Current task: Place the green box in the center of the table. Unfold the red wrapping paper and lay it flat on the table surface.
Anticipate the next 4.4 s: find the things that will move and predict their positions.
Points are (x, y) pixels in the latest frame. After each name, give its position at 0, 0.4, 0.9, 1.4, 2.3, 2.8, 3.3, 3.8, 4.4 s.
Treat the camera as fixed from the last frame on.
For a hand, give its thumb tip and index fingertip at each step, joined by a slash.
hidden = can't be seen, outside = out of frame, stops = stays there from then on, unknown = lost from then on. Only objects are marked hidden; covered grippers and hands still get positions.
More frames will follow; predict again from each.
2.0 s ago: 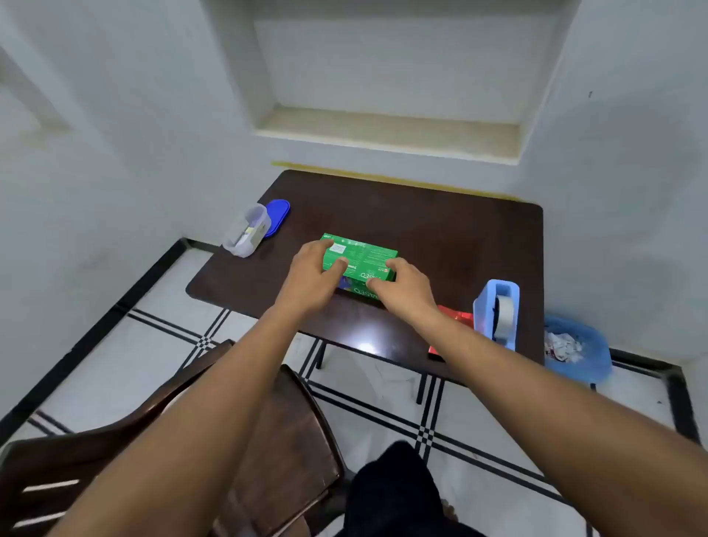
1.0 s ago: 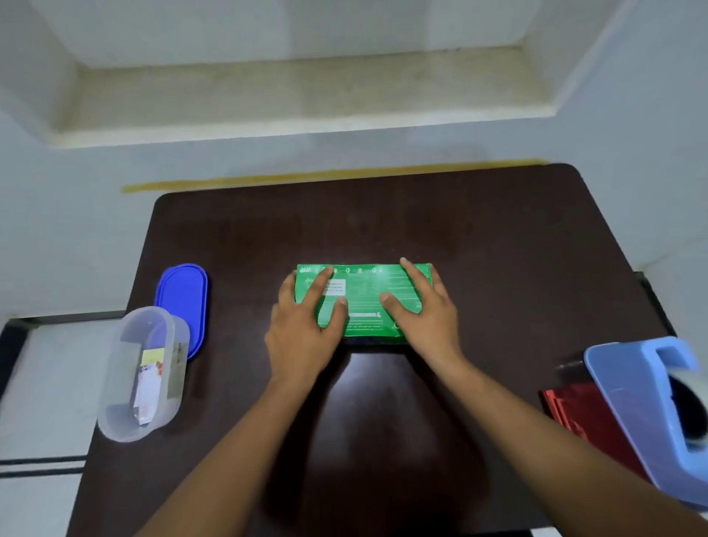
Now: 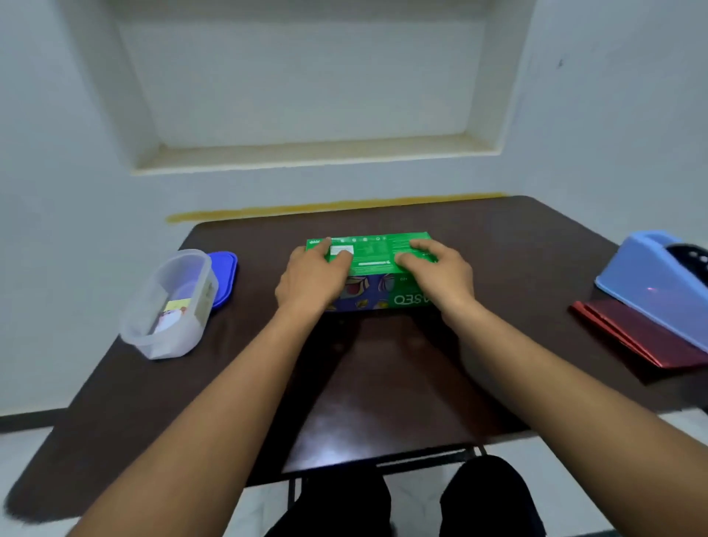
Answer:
green tissue box: (371, 270) (362, 288) (376, 288) (376, 288) (376, 288) (337, 294) (211, 334) (215, 319) (215, 319)
clear plastic container: (170, 304) (170, 304) (170, 304) (180, 301) (185, 252) stops
blue plastic lid: (221, 277) (221, 277) (221, 277) (220, 277) (234, 244) stops
left hand: (341, 250)/(328, 235) (320, 280)/(303, 258) (252, 258)/(258, 238) (158, 272)/(172, 282) (224, 203)/(236, 197) (325, 269)/(329, 253) (180, 316)/(165, 320) (220, 275)/(220, 281) (550, 291)/(555, 285)
right hand: (397, 252)/(407, 241) (384, 283)/(401, 267) (287, 271)/(281, 262) (216, 272)/(216, 290) (237, 232)/(245, 251) (345, 282)/(363, 276) (231, 308)/(225, 292) (249, 282)/(257, 277) (576, 290)/(562, 283)

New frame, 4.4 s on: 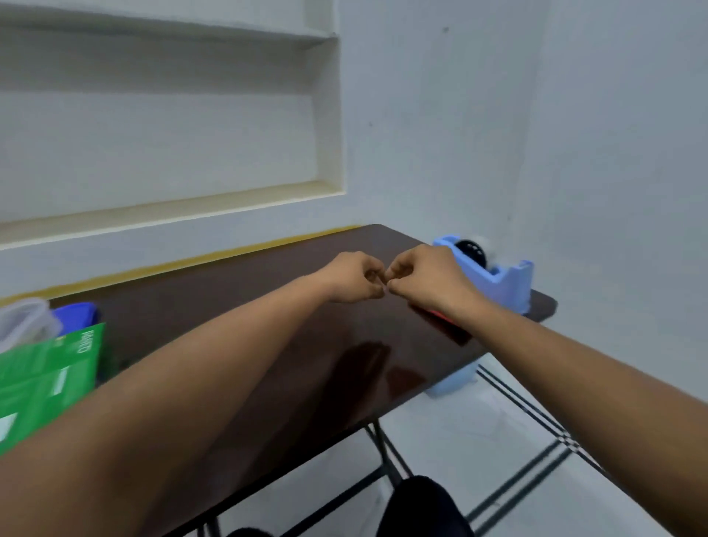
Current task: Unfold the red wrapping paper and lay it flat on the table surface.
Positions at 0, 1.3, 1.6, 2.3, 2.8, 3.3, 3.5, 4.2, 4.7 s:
red foil wrapping paper: (445, 321) (333, 285) (244, 291) (230, 284) (218, 301) (207, 296) (188, 305) (184, 303) (174, 313)
blue tape dispenser: (489, 277) (389, 271) (338, 279) stops
left hand: (383, 292)/(385, 286) (317, 273)/(309, 273) (236, 293)/(228, 288) (228, 254)/(234, 270) (243, 245)/(235, 268) (168, 257)/(162, 245) (128, 290)/(151, 279) (180, 273)/(186, 265) (189, 290)/(195, 306)
right hand: (395, 286)/(386, 282) (380, 275)/(399, 238) (330, 280)/(351, 247) (242, 252)/(262, 253) (243, 295)/(256, 264) (283, 301)/(274, 303) (272, 298)/(274, 301) (222, 312)/(226, 257) (236, 309)/(192, 286)

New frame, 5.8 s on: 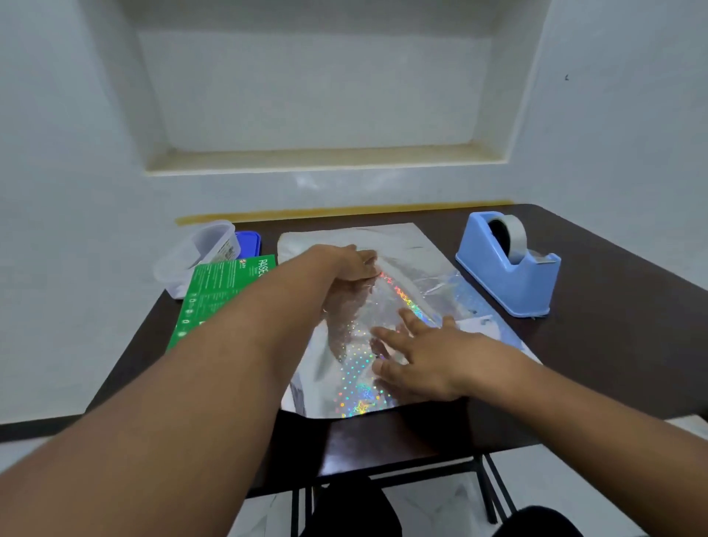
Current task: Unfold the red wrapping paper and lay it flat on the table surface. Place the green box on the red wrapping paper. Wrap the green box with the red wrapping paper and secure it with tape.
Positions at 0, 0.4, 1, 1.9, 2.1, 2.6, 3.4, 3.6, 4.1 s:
green tissue box: (221, 308) (221, 308) (221, 308) (280, 267) (325, 256) (390, 274) (385, 281) (378, 287) (378, 287)
red foil wrapping paper: (387, 321) (381, 318) (395, 336) (395, 336) (395, 336) (395, 336) (395, 336) (395, 336) (403, 339)
left hand: (379, 268)/(371, 252) (371, 273)/(359, 254) (342, 255)/(326, 250) (311, 296)/(284, 215) (330, 287)/(333, 211) (374, 301)/(387, 241) (377, 231)/(370, 214) (361, 230)/(355, 217) (359, 245)/(349, 226)
right hand: (373, 361)/(373, 324) (371, 335)/(376, 304) (358, 312)/(359, 284) (336, 232)/(344, 237) (379, 238)/(382, 250) (443, 245)/(448, 260) (398, 249)/(407, 230) (376, 265)/(377, 248) (374, 267)/(375, 249)

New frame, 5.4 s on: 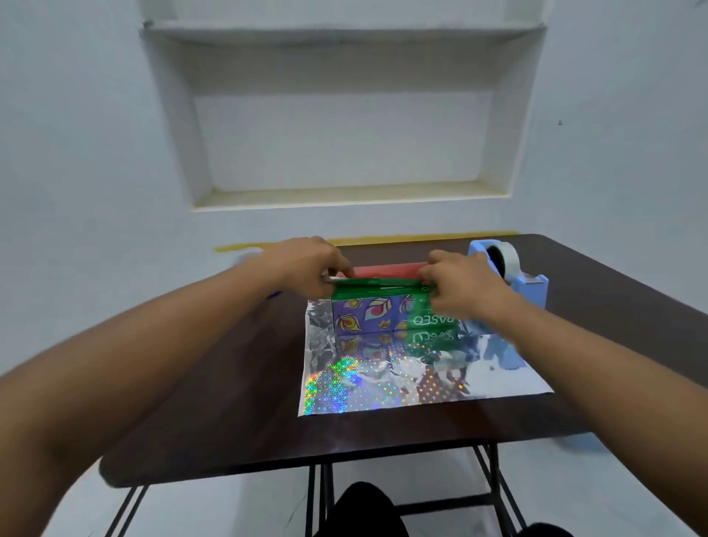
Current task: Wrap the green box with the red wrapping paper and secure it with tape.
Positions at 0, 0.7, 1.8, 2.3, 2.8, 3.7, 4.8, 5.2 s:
red foil wrapping paper: (404, 338) (377, 328) (386, 325) (385, 324) (388, 317) stops
left hand: (332, 283)/(349, 282) (316, 303)/(328, 295) (392, 290)/(391, 281) (393, 289)/(394, 279) (403, 288)/(406, 281) stops
right hand: (439, 293)/(423, 288) (416, 295)/(409, 289) (420, 278)/(417, 278) (417, 283)/(416, 271) (420, 286)/(417, 278) (498, 270)/(506, 281) (520, 290)/(524, 287) (527, 311)/(533, 320)

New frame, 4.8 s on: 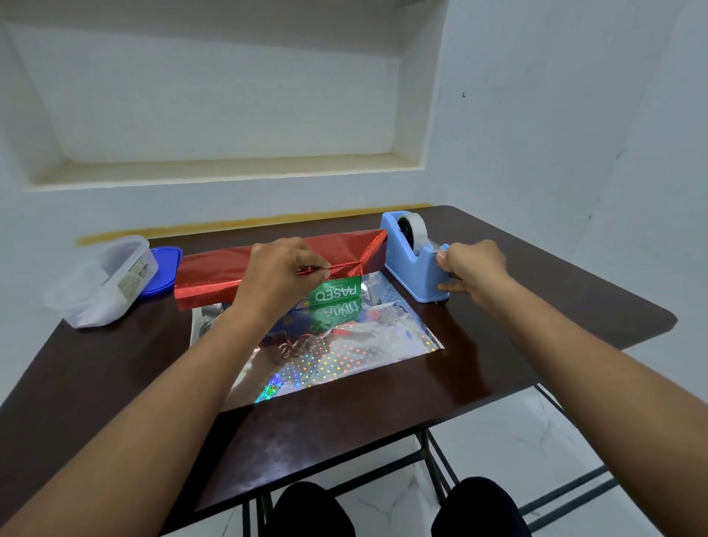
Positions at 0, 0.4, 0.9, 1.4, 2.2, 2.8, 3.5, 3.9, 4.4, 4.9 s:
red foil wrapping paper: (310, 310) (307, 310) (309, 311) (304, 313) (305, 311) (305, 310) (313, 307) (311, 304) (297, 289) (299, 288)
piece of clear tape: hidden (451, 296) (389, 259) (343, 279) (343, 278) hidden hidden hidden hidden hidden
left hand: (325, 271)/(328, 266) (325, 272)/(326, 265) (324, 273)/(326, 264) (326, 274)/(327, 265) (328, 274)/(328, 266) (326, 274)/(328, 265) (299, 270)/(304, 264) stops
right hand: (443, 261)/(446, 258) (451, 282)/(457, 291) (386, 256)/(386, 237) (344, 274)/(367, 263) (342, 272)/(370, 260) (359, 279)/(349, 260) (424, 237)/(420, 243) (424, 238)/(424, 240) (436, 263)/(442, 254) (443, 264)/(449, 269)

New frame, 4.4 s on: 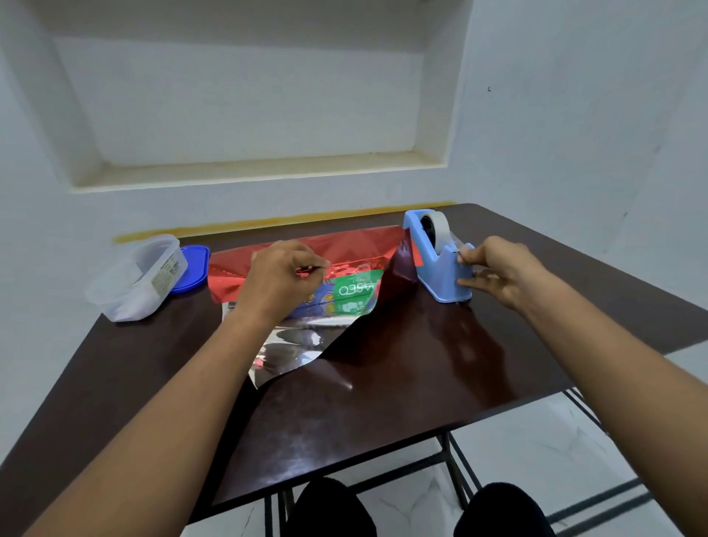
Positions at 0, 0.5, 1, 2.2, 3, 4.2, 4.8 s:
piece of clear tape: hidden (462, 255) (409, 221) (333, 272) (325, 285) hidden hidden
left hand: (324, 268)/(330, 266) (324, 271)/(330, 266) (324, 271)/(329, 264) (302, 270)/(311, 265) (299, 276)/(309, 267) stops
right hand: (461, 263)/(468, 253) (468, 264)/(475, 268) (403, 218)/(392, 215) (331, 273)/(341, 254) (322, 283)/(347, 272) (325, 282)/(346, 271) (322, 267)/(317, 251)

